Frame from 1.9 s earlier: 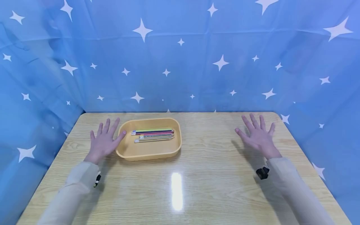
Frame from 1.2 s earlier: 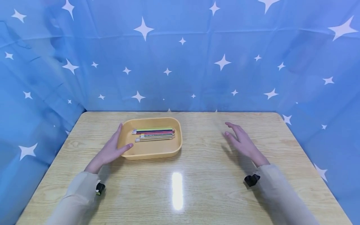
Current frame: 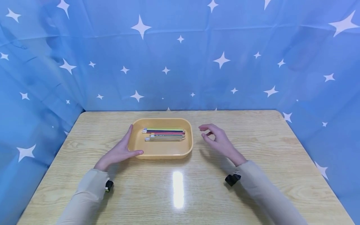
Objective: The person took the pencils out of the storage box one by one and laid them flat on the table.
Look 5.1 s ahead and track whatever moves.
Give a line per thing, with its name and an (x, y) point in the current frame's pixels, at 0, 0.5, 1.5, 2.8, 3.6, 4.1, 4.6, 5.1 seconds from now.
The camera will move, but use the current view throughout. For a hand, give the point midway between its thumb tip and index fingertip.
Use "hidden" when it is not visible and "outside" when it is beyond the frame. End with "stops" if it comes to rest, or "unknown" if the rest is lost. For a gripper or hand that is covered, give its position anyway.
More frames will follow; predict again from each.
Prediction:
tan wooden pencil: (164, 140) (162, 141) (162, 141) (160, 145) (162, 145) (161, 143) (170, 136) (195, 132)
right hand: (205, 131) (182, 135) (164, 140) (164, 144) (163, 145) (163, 142) (174, 136) (197, 131)

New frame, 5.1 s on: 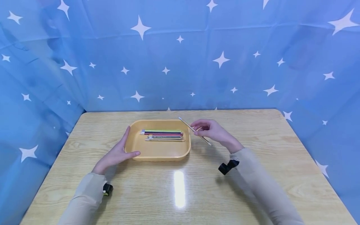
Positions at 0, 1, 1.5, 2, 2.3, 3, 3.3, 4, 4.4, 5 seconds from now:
tan wooden pencil: (195, 131) (235, 139) (244, 139) (251, 139) stops
right hand: (197, 130) (236, 136) (247, 136) (254, 137) (255, 138) (254, 139) (254, 139) (245, 133) (229, 135) (212, 136)

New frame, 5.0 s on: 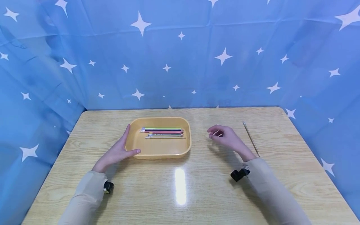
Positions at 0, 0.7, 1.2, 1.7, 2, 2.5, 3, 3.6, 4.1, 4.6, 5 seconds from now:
right hand: (213, 134) (194, 130) (177, 132) (167, 136) (164, 137) (162, 139) (162, 139) (164, 140) (164, 141) (161, 141) (161, 137)

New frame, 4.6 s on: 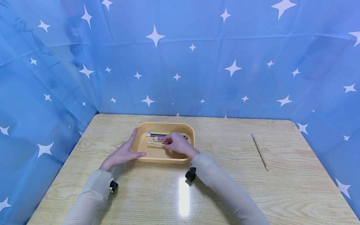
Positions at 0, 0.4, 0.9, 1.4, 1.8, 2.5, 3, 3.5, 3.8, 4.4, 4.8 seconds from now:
tan wooden pencil: (167, 146) (166, 142) (168, 138) (181, 131) (197, 129) (224, 138) (236, 144) (250, 146) (254, 148) stops
right hand: (168, 146) (167, 143) (169, 138) (183, 130) (200, 128) (226, 137) (239, 140) (253, 141) (258, 143) stops

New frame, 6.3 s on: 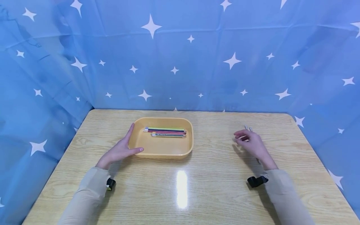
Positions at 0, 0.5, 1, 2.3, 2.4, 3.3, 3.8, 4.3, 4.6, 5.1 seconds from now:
right hand: (240, 137) (222, 140) (209, 139) (177, 138) (176, 138) (170, 139) (168, 139) (168, 139) (169, 140) (168, 143)

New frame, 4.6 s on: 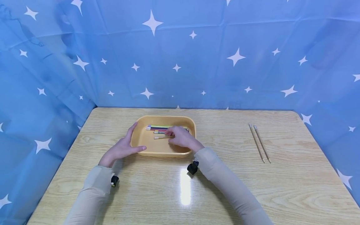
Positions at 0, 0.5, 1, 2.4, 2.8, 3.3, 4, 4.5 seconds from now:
pale yellow pencil: (171, 137) (172, 139) (172, 141) (169, 132) (173, 129) (187, 129) (207, 134) (222, 136)
right hand: (171, 139) (170, 142) (173, 140) (170, 131) (174, 128) (188, 128) (209, 132) (224, 135)

